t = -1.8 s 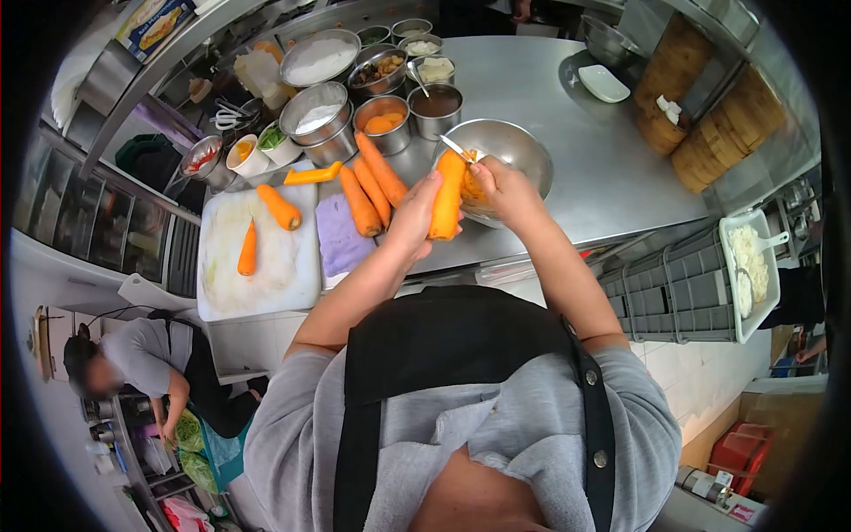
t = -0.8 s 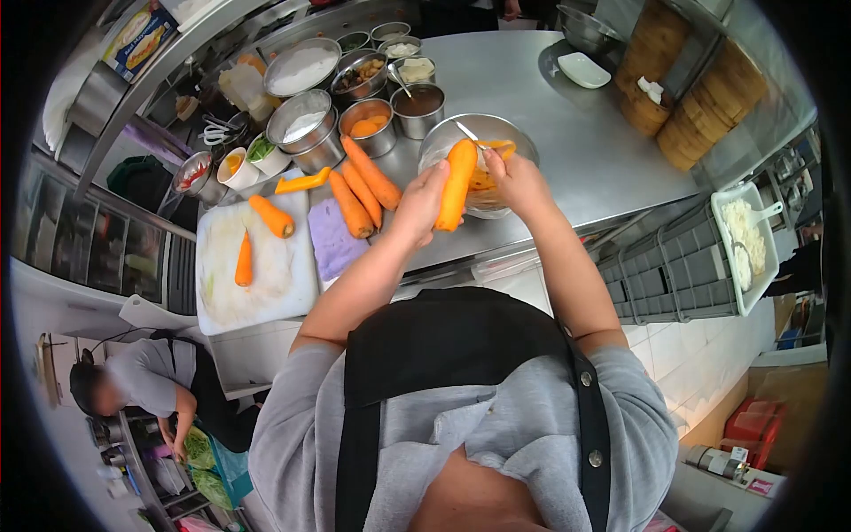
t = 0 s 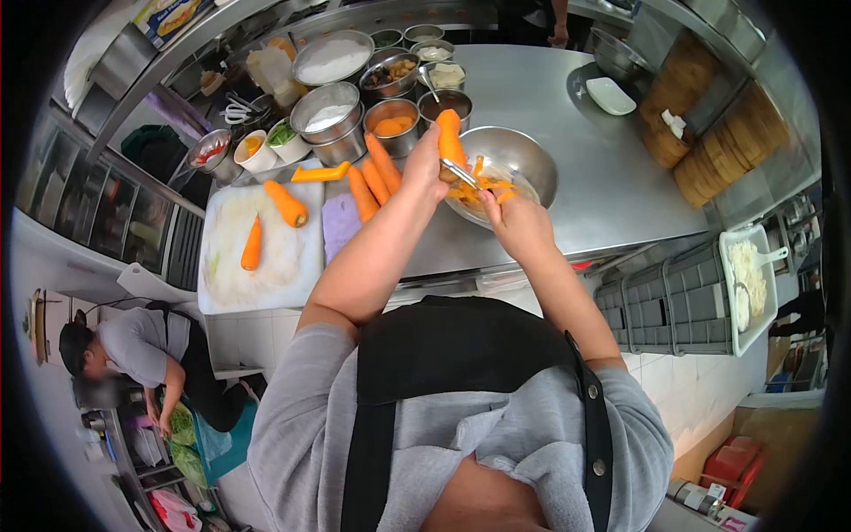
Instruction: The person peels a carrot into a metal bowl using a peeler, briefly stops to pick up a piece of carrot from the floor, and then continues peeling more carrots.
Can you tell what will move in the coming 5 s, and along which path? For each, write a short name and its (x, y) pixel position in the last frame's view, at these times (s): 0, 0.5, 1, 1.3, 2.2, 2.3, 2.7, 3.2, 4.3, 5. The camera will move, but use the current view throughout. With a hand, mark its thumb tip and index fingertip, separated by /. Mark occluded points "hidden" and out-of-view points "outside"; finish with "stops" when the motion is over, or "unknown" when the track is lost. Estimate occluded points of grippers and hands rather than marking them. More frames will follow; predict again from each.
large peeled carrot: (449, 144) (463, 189) (439, 143) (448, 141) (438, 201) (460, 212) (435, 159) (454, 149) (452, 143) (451, 141)
black-handled metal peeler: (472, 184) (488, 153) (467, 178) (464, 179) (457, 158) (476, 157) (469, 175) (473, 183) (494, 181) (465, 182)
left hand: (434, 125)/(451, 133) (451, 168)/(466, 175) (423, 128)/(440, 136) (432, 125)/(449, 134) (425, 182)/(441, 191) (445, 193)/(462, 203) (417, 143)/(436, 149) (436, 135)/(453, 143) (435, 126)/(459, 133) (434, 125)/(456, 135)
right hand: (484, 196)/(496, 207) (498, 161)/(505, 183) (478, 188)/(487, 198) (476, 189)/(492, 210) (471, 170)/(478, 190) (488, 164)/(496, 190) (484, 186)/(489, 192) (483, 193)/(492, 193) (505, 170)/(485, 191) (477, 192)/(492, 199)

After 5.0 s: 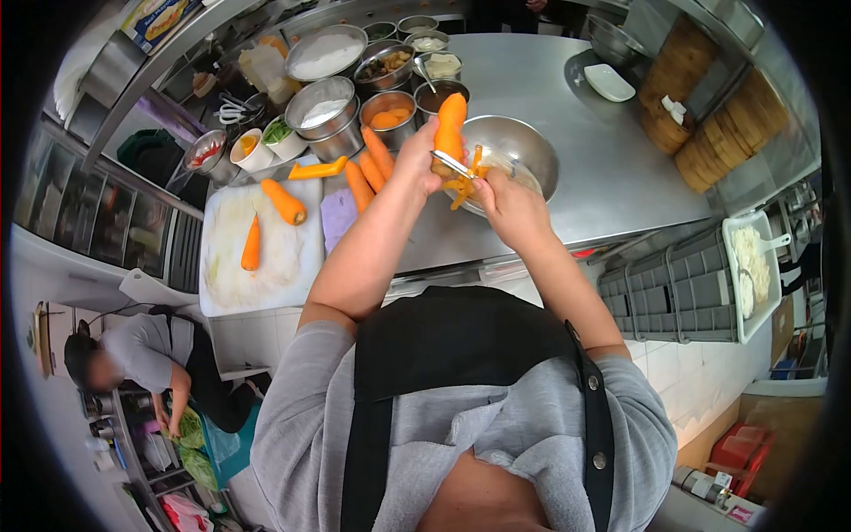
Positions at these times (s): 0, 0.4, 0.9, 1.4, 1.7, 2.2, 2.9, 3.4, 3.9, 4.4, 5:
large peeled carrot: (449, 132) (456, 158) (464, 194) (437, 137) (447, 131) (461, 159) (441, 184) (446, 129) (460, 160) (436, 158) (464, 145)
black-handled metal peeler: (465, 173) (472, 147) (481, 139) (463, 174) (468, 175) (473, 151) (488, 146) (468, 177) (476, 150) (478, 151) (478, 165)
left hand: (432, 116)/(454, 125) (439, 136)/(461, 150) (445, 177)/(470, 186) (419, 121)/(443, 126) (431, 116)/(452, 124) (445, 142)/(462, 147) (427, 165)/(449, 172) (431, 113)/(449, 124) (448, 137)/(469, 153) (422, 140)/(443, 150) (452, 127)/(467, 134)
right hand: (478, 183)/(493, 189) (481, 155)/(493, 165) (493, 150)/(493, 157) (476, 182)/(489, 186) (479, 185)/(494, 190) (480, 160)/(492, 168) (496, 154)/(496, 164) (479, 186)/(494, 193) (487, 158)/(498, 167) (490, 162)/(497, 173) (487, 174)/(502, 183)

